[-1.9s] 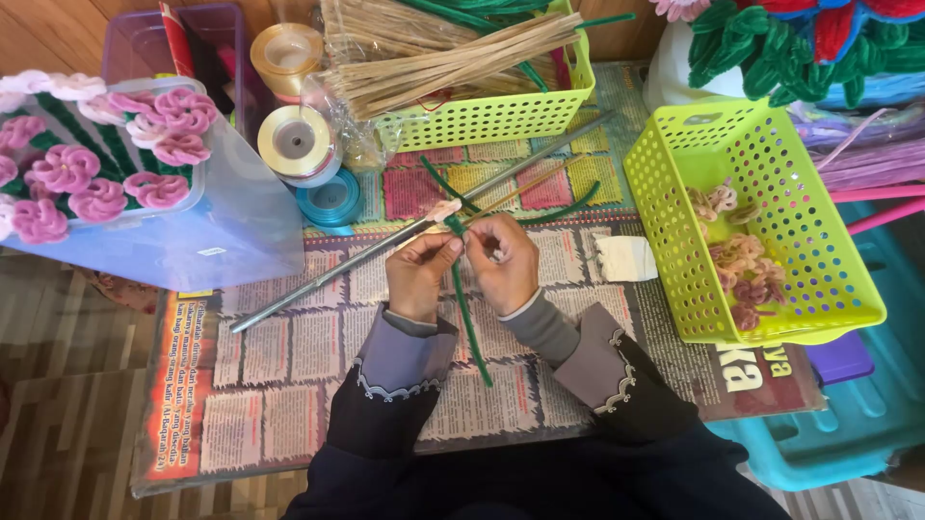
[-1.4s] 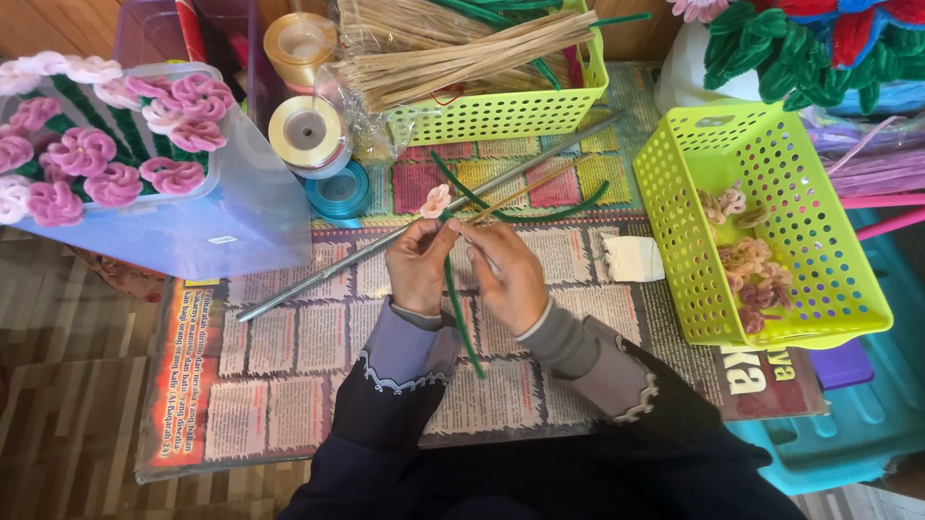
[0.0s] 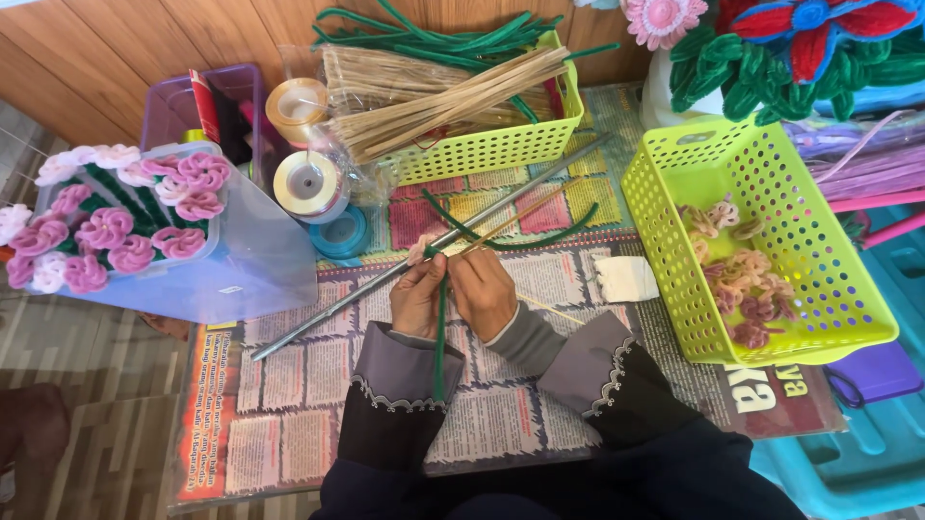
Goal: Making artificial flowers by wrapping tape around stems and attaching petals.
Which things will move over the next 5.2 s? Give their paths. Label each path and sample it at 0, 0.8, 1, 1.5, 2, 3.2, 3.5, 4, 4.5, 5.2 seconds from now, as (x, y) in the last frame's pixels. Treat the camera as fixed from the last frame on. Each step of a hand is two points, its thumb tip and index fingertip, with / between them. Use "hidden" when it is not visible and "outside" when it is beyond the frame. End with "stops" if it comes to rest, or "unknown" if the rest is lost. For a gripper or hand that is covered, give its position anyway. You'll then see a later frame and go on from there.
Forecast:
green pipe cleaner: (441, 318) (417, 323) (422, 325) (445, 323) (459, 324) (423, 324) (428, 323) (464, 254) (477, 235) (475, 244)
left hand: (436, 261)/(443, 260) (430, 266)/(433, 266) (438, 273)/(441, 271) (448, 275)/(446, 268) (441, 272)/(444, 269) (432, 277)/(435, 269) (428, 271)/(429, 271) (426, 264)/(427, 265) (436, 269)/(424, 243) (432, 271)/(432, 269)
right hand: (454, 271)/(451, 257) (452, 272)/(442, 281) (456, 271)/(451, 277) (461, 266)/(458, 267) (451, 273)/(450, 263) (434, 292)/(434, 270) (443, 299)/(429, 279) (447, 272)/(450, 258) (454, 266)/(457, 261) (446, 272)/(453, 263)

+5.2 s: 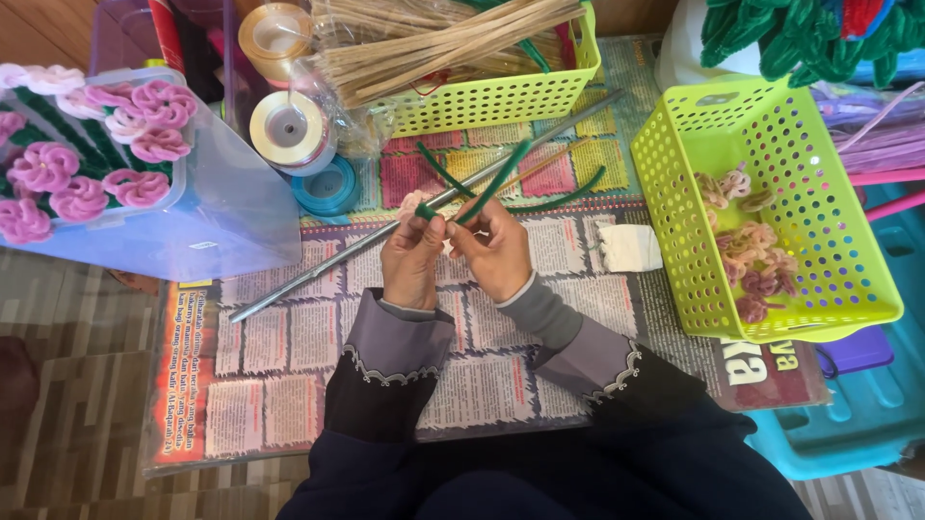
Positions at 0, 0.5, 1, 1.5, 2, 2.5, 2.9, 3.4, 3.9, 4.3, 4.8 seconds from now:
green pipe cleaner: (483, 196) (458, 207) (482, 202) (472, 208) (472, 209) (479, 200) (474, 205) (452, 222) (455, 221) (462, 215) (465, 217)
left hand: (434, 224)/(433, 222) (425, 236)/(434, 231) (436, 224)/(426, 200) (437, 228)/(441, 220) (432, 225)/(431, 223) (431, 228)/(431, 224) (430, 229)/(436, 219) (429, 219)/(426, 223) (430, 230)/(434, 221) (436, 223)/(428, 219) (422, 224)/(423, 222)
right hand: (450, 227)/(458, 217) (456, 235)/(454, 243) (450, 229)/(452, 222) (462, 227)/(453, 239) (447, 229)/(448, 222) (459, 225)/(450, 226) (455, 230)/(450, 231) (449, 228)/(450, 220) (453, 231)/(440, 234) (455, 227)/(457, 226) (456, 225)/(446, 228)

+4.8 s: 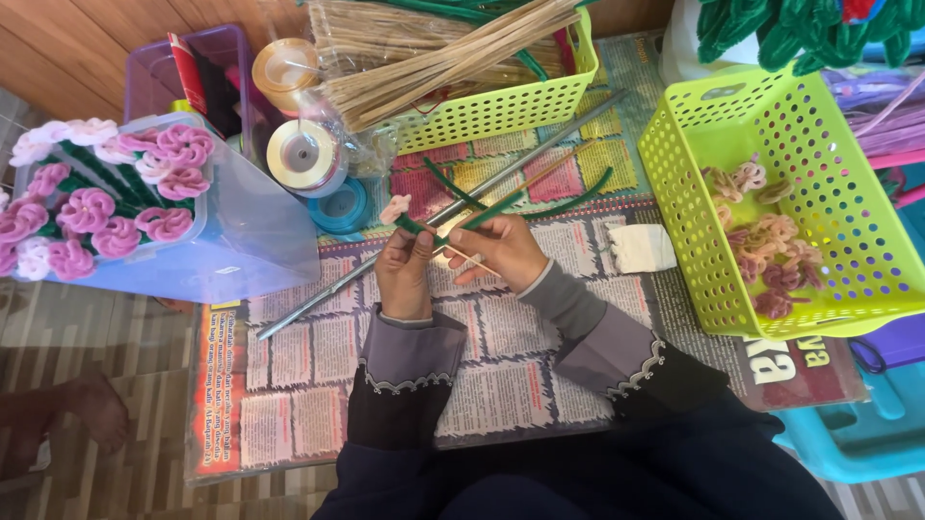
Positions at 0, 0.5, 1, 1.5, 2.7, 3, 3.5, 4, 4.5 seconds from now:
green pipe cleaner: (467, 225) (468, 217) (465, 227) (455, 230) (452, 228) (445, 236) (446, 233) (439, 237) (437, 223)

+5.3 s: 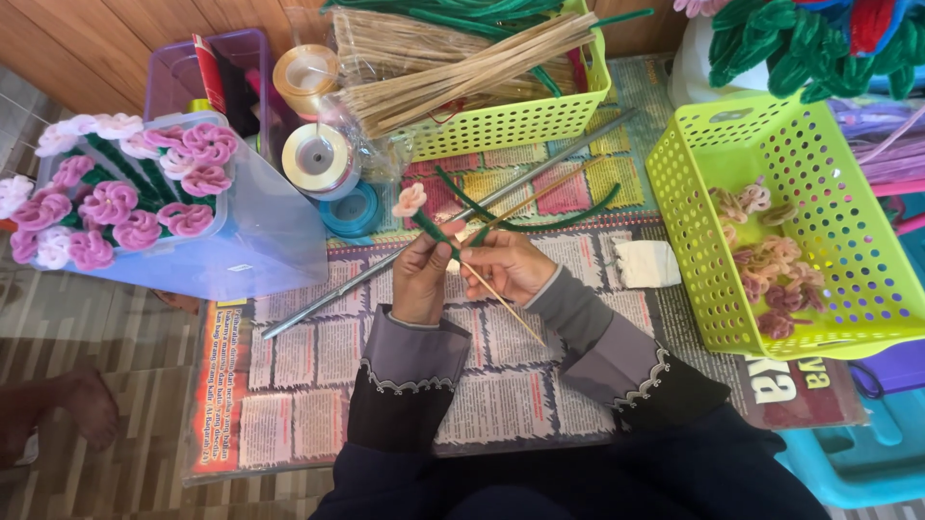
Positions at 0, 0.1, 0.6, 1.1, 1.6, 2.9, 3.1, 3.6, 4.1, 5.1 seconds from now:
peach flower on a wooden skewer: (448, 244) (449, 241) (444, 250) (446, 240) (445, 249) (451, 254) (450, 254) (442, 248) (446, 265) (444, 272)
green pipe cleaner: (442, 238) (442, 234) (433, 241) (434, 232) (431, 240) (435, 241) (433, 237) (422, 235) (428, 245) (429, 251)
left hand: (446, 246)/(455, 228) (442, 241)/(448, 226) (441, 245)/(445, 239) (436, 239)/(442, 224) (442, 247)/(441, 242) (450, 254)/(452, 250) (444, 250)/(452, 244) (439, 246)/(435, 247) (441, 261)/(451, 263) (438, 268)/(450, 271)
right hand: (470, 252)/(461, 253) (469, 248)/(466, 246) (469, 248)/(461, 250) (467, 245)/(463, 246) (468, 248)/(463, 251) (473, 256)/(463, 262) (472, 252)/(466, 258) (463, 256)/(459, 253) (469, 273)/(453, 269) (470, 282)/(460, 282)

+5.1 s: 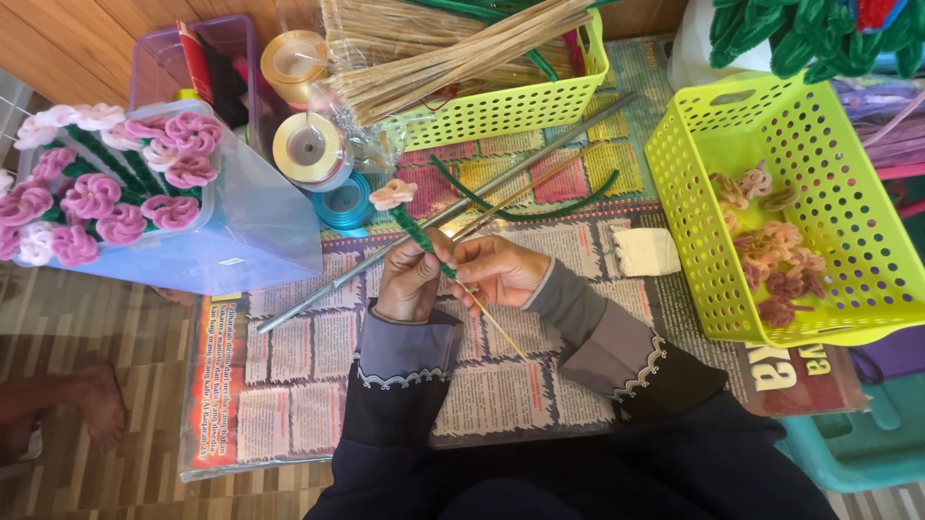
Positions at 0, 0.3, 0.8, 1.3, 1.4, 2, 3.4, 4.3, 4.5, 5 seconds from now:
peach flower on a wooden skewer: (438, 260) (441, 247) (438, 246) (444, 240) (445, 240) (437, 270) (453, 275) (148, 71) (55, 94) (183, 89)
green pipe cleaner: (422, 240) (428, 220) (423, 223) (430, 219) (430, 216) (416, 256) (438, 261) hidden hidden (181, 29)
left hand: (431, 256)/(444, 260) (431, 237)/(445, 228) (430, 234)/(434, 238) (436, 232)/(440, 229) (420, 222)/(413, 206) (367, 237)/(358, 224) (408, 235)/(403, 213) (461, 258)/(462, 216) (455, 224)/(456, 212) (455, 224)/(451, 206)
right hand: (464, 270)/(455, 271) (457, 259)/(451, 254) (454, 258)/(446, 258) (458, 252)/(450, 257) (456, 249)/(450, 254) (456, 274)/(454, 280) (464, 284)/(458, 286) (208, 3)/outside (66, 49)/(63, 58) (99, 42)/(99, 58)

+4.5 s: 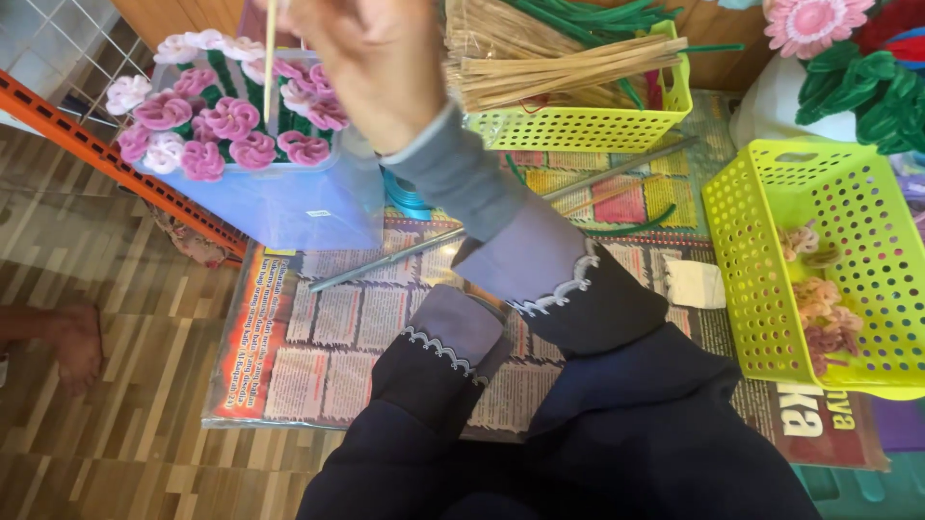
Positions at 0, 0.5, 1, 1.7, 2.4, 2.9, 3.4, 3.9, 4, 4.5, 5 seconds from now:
peach flower on a wooden skewer: (272, 29) (353, 54) (293, 110) (321, 124) stops
green pipe cleaner: hidden (374, 5) (298, 126) hidden hidden hidden hidden hidden hidden hidden hidden
small peach flower head: hidden hidden hidden hidden hidden hidden (842, 256) (566, 244) stops
bundle of wooden skewers in plastic wrap: (564, 71) (564, 71) (564, 71) (564, 71) (564, 71) (564, 71) (564, 71) (564, 71) (564, 71) (571, 32) (567, 40)
left hand: (504, 237)/(507, 227) (509, 236)/(508, 219) (525, 244)/(523, 219) (533, 244)/(534, 226) (533, 243)/(540, 229) stops
right hand: outside/(293, 2) outside/(297, 11) (299, 73)/(309, 51) (662, 240)/(651, 233) (797, 284)/(792, 259) (781, 291)/(772, 268) (872, 245)/(875, 239) (530, 150)/(515, 140) (532, 124)/(515, 115) (553, 30)/(541, 3) (560, 92)/(537, 69)

